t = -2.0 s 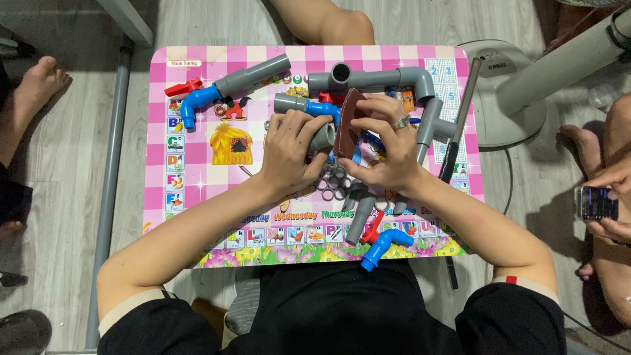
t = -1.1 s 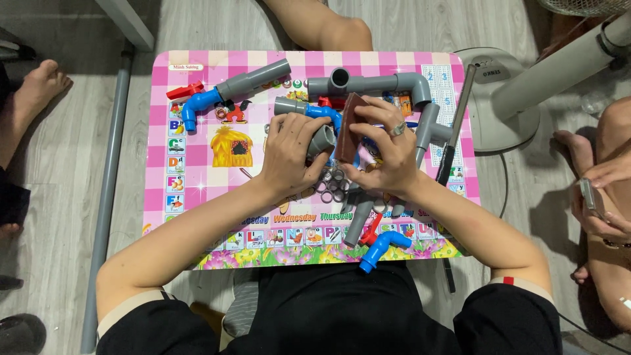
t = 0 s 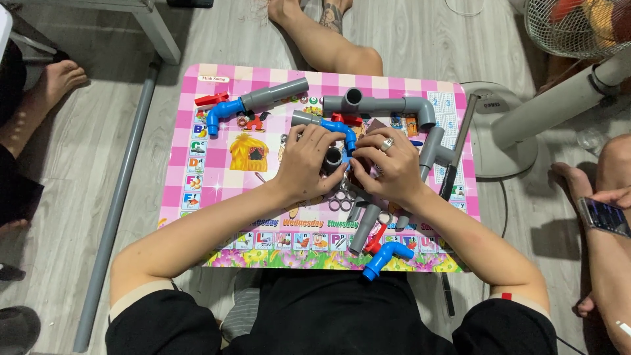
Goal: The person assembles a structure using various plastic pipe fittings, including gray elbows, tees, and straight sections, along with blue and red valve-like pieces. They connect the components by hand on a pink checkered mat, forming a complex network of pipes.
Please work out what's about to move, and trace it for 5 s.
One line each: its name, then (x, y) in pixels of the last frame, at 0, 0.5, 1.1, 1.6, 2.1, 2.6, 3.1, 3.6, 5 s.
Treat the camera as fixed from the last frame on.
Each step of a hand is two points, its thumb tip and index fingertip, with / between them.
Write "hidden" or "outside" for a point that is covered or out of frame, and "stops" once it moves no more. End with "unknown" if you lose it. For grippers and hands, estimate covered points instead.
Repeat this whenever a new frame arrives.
left hand: (349, 161)/(347, 133) (348, 162)/(347, 133) (345, 160)/(347, 133) (345, 161)/(347, 134) (340, 164)/(349, 135) (336, 166)/(344, 130) (338, 166)/(347, 132) stops
right hand: (352, 155)/(355, 155) (352, 156)/(354, 154) (354, 156)/(354, 160) (351, 158)/(351, 160) (342, 183)/(351, 152) (349, 187)/(354, 155) (352, 191)/(352, 151) (355, 186)/(361, 152) (341, 189)/(343, 168)

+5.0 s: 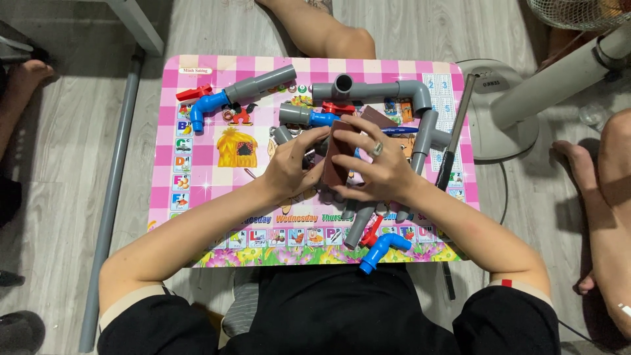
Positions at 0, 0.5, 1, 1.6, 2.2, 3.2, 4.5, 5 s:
folded brown sandpaper: (338, 154) (347, 136) (345, 139) (348, 134) (345, 137) (344, 141) (345, 154) (345, 154)
short gray pipe fitting: (317, 148) (324, 147) (322, 147) (324, 146) (321, 150) (323, 155) (328, 152) (328, 157)
left hand: (331, 154)/(328, 126) (332, 156)/(329, 128) (332, 153)/(327, 124) (332, 153)/(328, 126) (333, 155)/(332, 129) (336, 160)/(332, 125) (336, 161)/(332, 123) (338, 167)/(335, 128)
right hand: (331, 180)/(332, 159) (336, 162)/(337, 132) (333, 166)/(333, 137) (335, 159)/(342, 129) (334, 167)/(335, 136) (333, 165)/(336, 135) (335, 84)/(359, 13) (351, 77)/(370, 30)

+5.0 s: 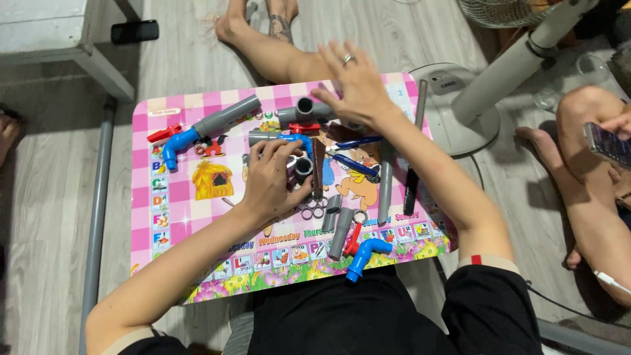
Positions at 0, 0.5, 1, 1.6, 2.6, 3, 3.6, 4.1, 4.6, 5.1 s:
blue faucet on long gray pipe: (204, 128) (204, 128) (204, 128) (204, 128) (208, 117) (214, 115) (210, 115) (214, 113) (217, 106) (220, 109)
gray pipe with tee and elbow: (330, 109) (330, 109) (326, 106) (328, 105) (322, 99) (322, 99) (318, 97) (311, 97) stops
left hand: (310, 176)/(301, 140) (309, 176)/(300, 139) (308, 173)/(299, 136) (286, 158)/(291, 148) (236, 119)/(234, 104) (242, 118)/(242, 100) (243, 111)/(243, 98) (246, 113)/(236, 89) (175, 110)/(164, 96) (180, 121)/(175, 109)
right hand: (311, 91)/(323, 46) (318, 81)/(322, 51) (319, 89)/(327, 75) (330, 91)/(325, 79) (314, 107)/(310, 86) (312, 107)/(309, 85) (309, 105)/(307, 84) (311, 102)/(307, 82) (310, 105)/(307, 84) (313, 106)/(304, 87)

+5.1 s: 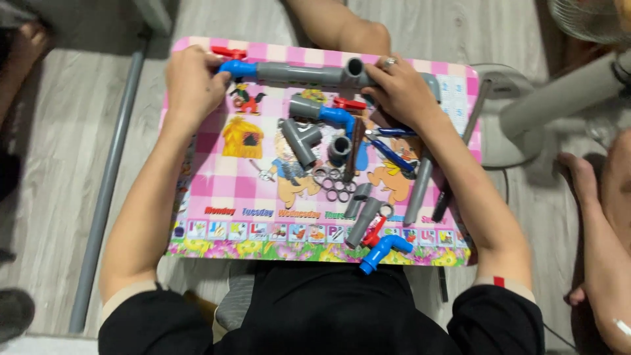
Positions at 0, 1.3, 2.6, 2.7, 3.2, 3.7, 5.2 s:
left hand: (224, 76)/(221, 63) (257, 109)/(263, 100) (270, 125)/(277, 119) (268, 127)/(278, 119) (271, 122)/(276, 119) (271, 113)/(275, 105) (272, 99)/(274, 103)

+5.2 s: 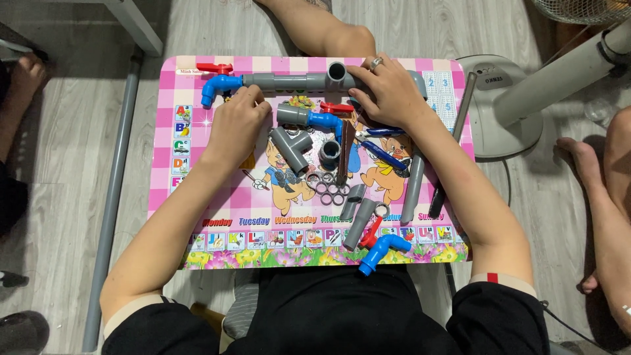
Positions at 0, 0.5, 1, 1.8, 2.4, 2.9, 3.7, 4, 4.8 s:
left hand: (259, 107)/(261, 110) (260, 105)/(265, 99) (266, 103)/(271, 90) (255, 103)/(264, 91) (258, 106)/(258, 100) (260, 112)/(259, 111) (258, 110)/(258, 110) (257, 107)/(256, 105) (258, 104)/(253, 109)
right hand: (352, 89)/(348, 67) (353, 88)/(351, 66) (353, 88)/(350, 64) (351, 86)/(350, 63) (390, 59)/(386, 36) (337, 156)/(333, 133) (334, 157)/(333, 150) (335, 157)/(334, 150) (343, 155)/(338, 140)

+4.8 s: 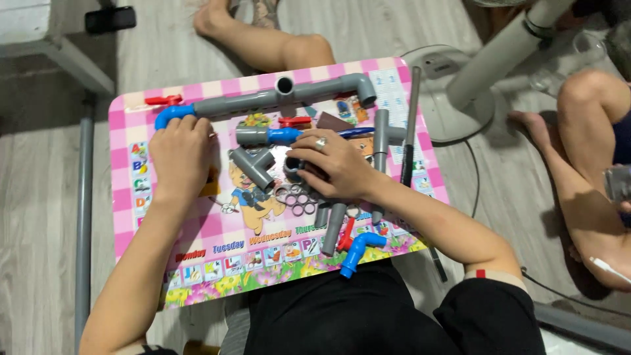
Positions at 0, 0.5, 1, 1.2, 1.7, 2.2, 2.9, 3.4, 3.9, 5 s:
left hand: (208, 128)/(204, 133) (216, 132)/(217, 137) (206, 140)/(212, 136) (207, 142)/(214, 138) (210, 138)/(209, 135) (205, 144)/(205, 138) (207, 139)/(205, 138) (205, 140)/(205, 135) (219, 148)/(206, 146) (217, 122)/(214, 130)
right hand: (298, 168)/(290, 154) (298, 170)/(289, 155) (299, 172)/(290, 158) (303, 171)/(295, 157) (304, 175)/(294, 158) (303, 176)/(291, 157) (301, 176)/(291, 158) (301, 177)/(290, 158) (280, 195)/(250, 181) (296, 175)/(282, 164)

